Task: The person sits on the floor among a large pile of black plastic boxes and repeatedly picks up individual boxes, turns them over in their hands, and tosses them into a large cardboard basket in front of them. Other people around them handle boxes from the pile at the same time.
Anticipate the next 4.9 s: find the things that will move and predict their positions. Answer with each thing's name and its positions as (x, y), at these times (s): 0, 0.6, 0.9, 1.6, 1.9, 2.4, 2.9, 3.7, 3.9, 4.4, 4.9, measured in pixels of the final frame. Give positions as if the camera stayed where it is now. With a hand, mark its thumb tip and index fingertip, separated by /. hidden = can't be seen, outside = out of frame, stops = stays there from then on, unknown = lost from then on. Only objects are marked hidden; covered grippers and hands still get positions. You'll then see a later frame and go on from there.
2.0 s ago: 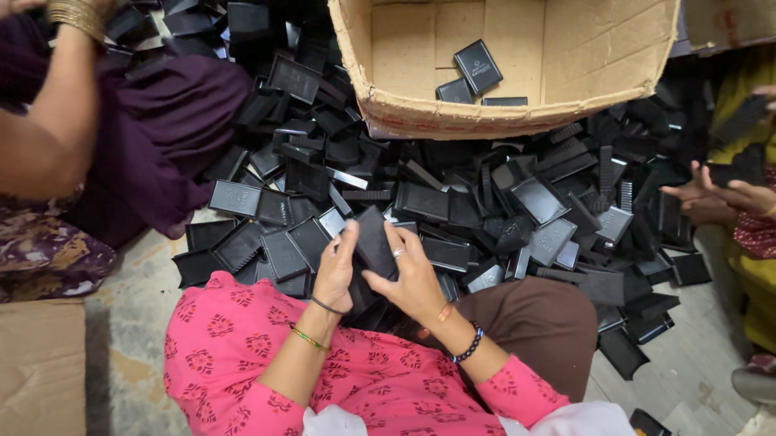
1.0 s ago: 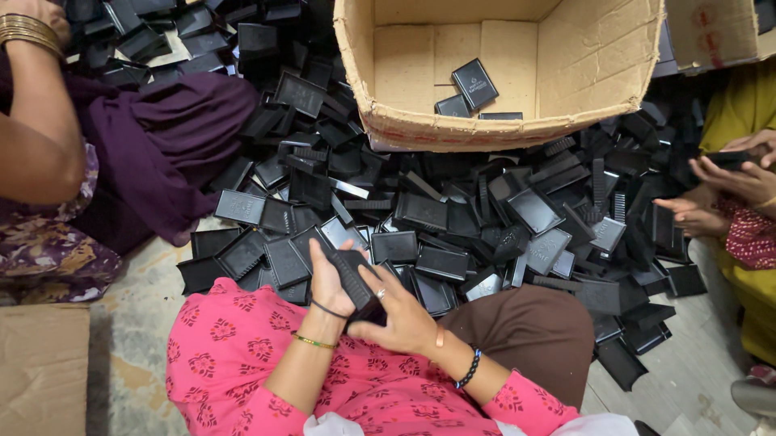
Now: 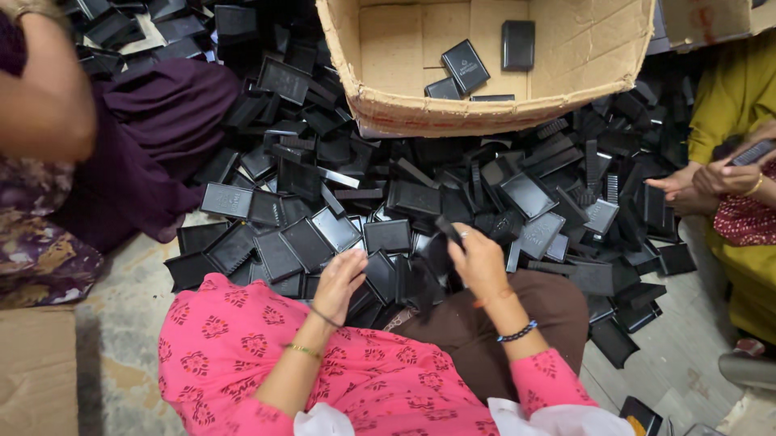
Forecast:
black plastic box: (447, 233) (311, 261) (313, 280) (323, 283) (366, 247) (351, 260) (410, 90) (485, 32) stops
black plastic box: hidden hidden hidden hidden hidden hidden hidden (336, 265) (290, 255) (349, 253) (347, 251)
left hand: (349, 255)/(355, 251) (279, 229)/(302, 222) (281, 246)/(301, 246) (305, 242)/(318, 247) (351, 236)/(361, 235) (306, 222)/(344, 223) (283, 193)/(309, 187) (311, 235)/(325, 214) (272, 230)/(270, 220) (332, 226)/(345, 226) (322, 227)/(335, 211)
right hand: (448, 243)/(451, 227) (374, 232)/(372, 223) (385, 248)/(382, 225) (384, 249)/(387, 232) (370, 268)/(384, 225) (359, 296)/(367, 252) (421, 154)/(425, 162) (358, 241)/(345, 245) (336, 231)/(344, 216) (351, 275)/(360, 247) (351, 282)/(355, 246)

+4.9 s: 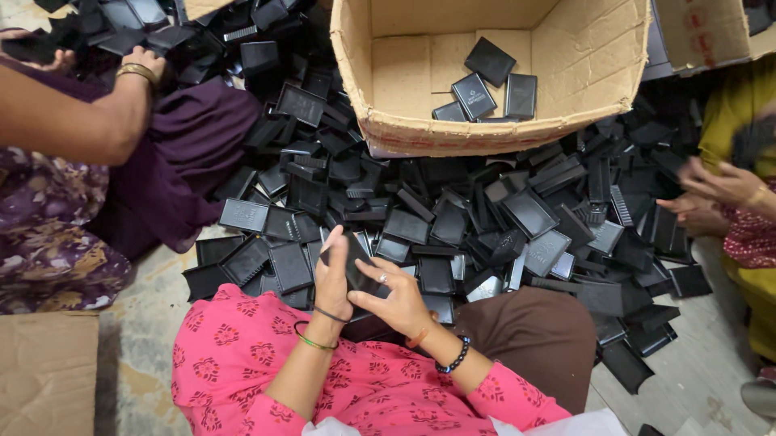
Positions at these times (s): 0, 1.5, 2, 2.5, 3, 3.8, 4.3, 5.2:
black plastic box: (354, 266) (411, 113) stops
black plastic box: hidden (292, 276) (349, 265) (351, 256) (341, 254) (489, 98) stops
black plastic box: hidden hidden hidden hidden hidden (399, 232) (320, 290) (359, 276)
left hand: (331, 243)/(344, 227) (284, 256)/(272, 251) (330, 241)/(352, 232) (305, 241)/(340, 226) (353, 253)/(343, 231) (345, 259)/(343, 250) (309, 262)/(306, 259) (316, 237)/(356, 239)
right hand: (357, 296)/(362, 262) (336, 259)/(355, 245) (361, 287)/(371, 260) (357, 286)/(365, 251) (359, 288)/(361, 259) (404, 241)/(409, 235) (377, 227)/(374, 210) (368, 312)/(374, 267)

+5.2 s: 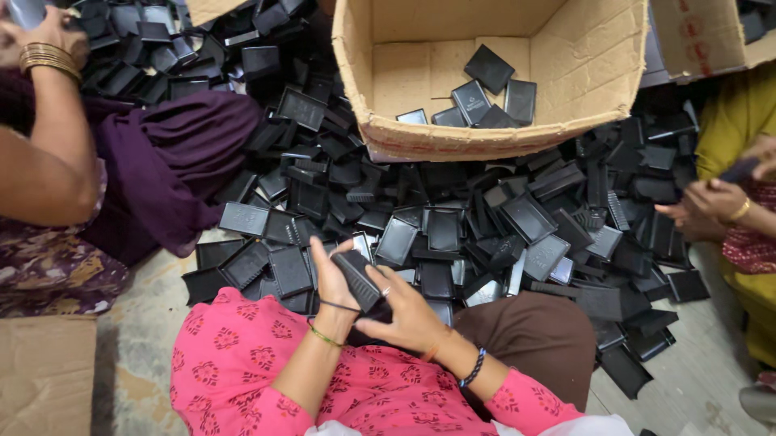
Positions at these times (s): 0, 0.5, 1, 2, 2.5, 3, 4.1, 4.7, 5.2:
black plastic box: (360, 281) (419, 141) (482, 100) stops
black plastic box: hidden hidden (394, 253) (369, 276) (358, 279) (388, 190) (511, 62) stops
black plastic box: hidden hidden hidden hidden hidden hidden (358, 310) (346, 302) (350, 271)
left hand: (316, 241)/(356, 243) (296, 235)/(324, 234) (322, 254)/(331, 256) (353, 245)/(362, 243) (315, 243)/(349, 237) (292, 232)/(316, 239) (348, 277)/(366, 274) (325, 258)/(351, 262) (302, 237)/(341, 229)
right hand: (368, 316)/(374, 271) (413, 200)/(408, 197) (401, 236)/(403, 232) (366, 293)/(377, 272) (352, 302)/(356, 264) (401, 227)/(402, 223) (353, 266)/(353, 264) (362, 253)/(360, 254) (352, 288)/(357, 255)

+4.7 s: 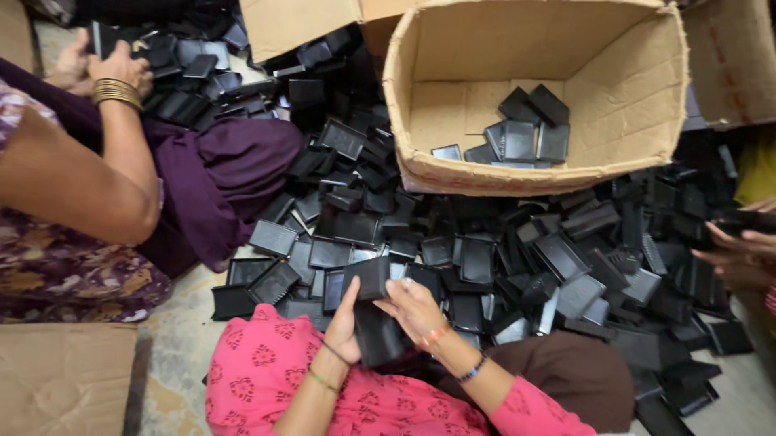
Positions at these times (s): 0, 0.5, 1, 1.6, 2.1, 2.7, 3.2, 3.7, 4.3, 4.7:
black plastic box: (377, 329) (386, 298) (391, 313) (488, 147) stops
black plastic box: hidden hidden hidden (390, 305) (353, 325) (402, 305) (403, 326) (538, 113) (570, 143) (570, 143)
black plastic box: hidden hidden hidden hidden hidden hidden hidden (263, 283) (353, 276) (367, 307)
left hand: (355, 282)/(380, 288) (335, 260)/(372, 254) (346, 267)/(362, 281) (367, 291)/(369, 290) (340, 285)/(346, 284) (348, 263)/(389, 266) (350, 279)/(375, 295) (294, 259)/(296, 269) (354, 299)/(345, 263) (316, 275)/(364, 262)
right hand: (390, 279)/(388, 280) (383, 315)/(389, 282) (402, 317)/(405, 313) (398, 300)/(399, 302) (405, 285)/(406, 280) (394, 311)/(400, 281) (393, 344)/(402, 322) (375, 267)/(380, 260) (476, 322)/(479, 291) (474, 343)/(457, 309)

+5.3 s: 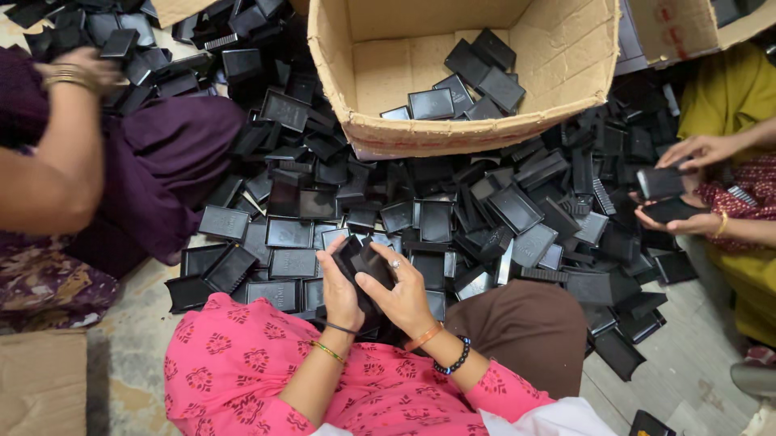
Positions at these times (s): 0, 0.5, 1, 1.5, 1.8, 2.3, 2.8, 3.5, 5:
black plastic box: (360, 269) (359, 269) (453, 47) (453, 64) stops
black plastic box: hidden hidden hidden (355, 289) (342, 302) (370, 263) (357, 286) (362, 287) (423, 69)
left hand: (320, 257)/(346, 239) (353, 263)/(351, 246) (298, 232)/(312, 220) (347, 257)/(350, 244) (331, 263)/(337, 265) (333, 238)/(367, 238) (313, 244)/(349, 251) (317, 246)/(355, 254) (302, 253)/(306, 254)
right hand: (361, 278)/(375, 246) (370, 275)/(370, 252) (409, 189)/(425, 193) (367, 270)/(371, 269) (409, 229)/(412, 230) (369, 282)/(386, 238) (362, 324)/(363, 279) (362, 323)/(363, 280) (367, 264)/(381, 243)

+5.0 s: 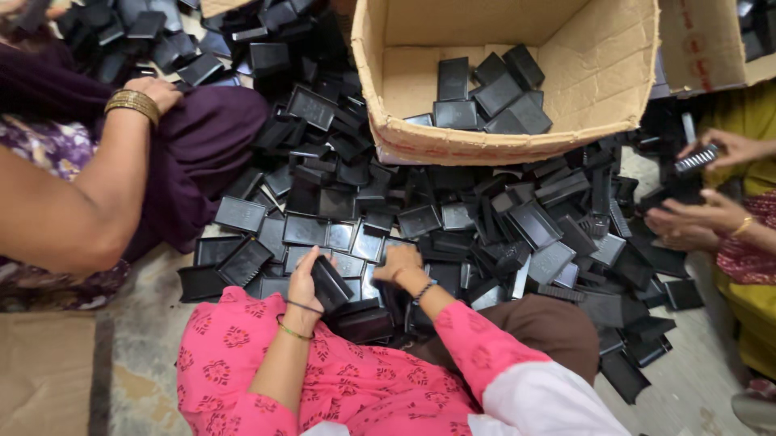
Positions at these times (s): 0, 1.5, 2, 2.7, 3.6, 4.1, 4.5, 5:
black plastic box: (330, 283) (510, 59) (538, 78) stops
black plastic box: hidden hidden (335, 271) (363, 272) (432, 133) (451, 115) stops
black plastic box: hidden hidden hidden hidden hidden (370, 271) (340, 300) (366, 275)
black plastic box half: hidden hidden hidden hidden hidden hidden (417, 214) (397, 258)
left hand: (314, 250)/(317, 253) (306, 253)/(319, 247) (305, 242)/(325, 245) (314, 242)/(353, 231) (319, 244)/(334, 236) (375, 265)/(356, 243) (329, 265)/(335, 260) (333, 242)/(371, 236)
right hand: (376, 267)/(391, 247) (400, 226)/(405, 220) (375, 269)/(385, 259) (379, 297)/(389, 271) (421, 222)/(424, 210) (385, 288)/(382, 272) (402, 253)/(404, 234) (384, 281)/(398, 254)

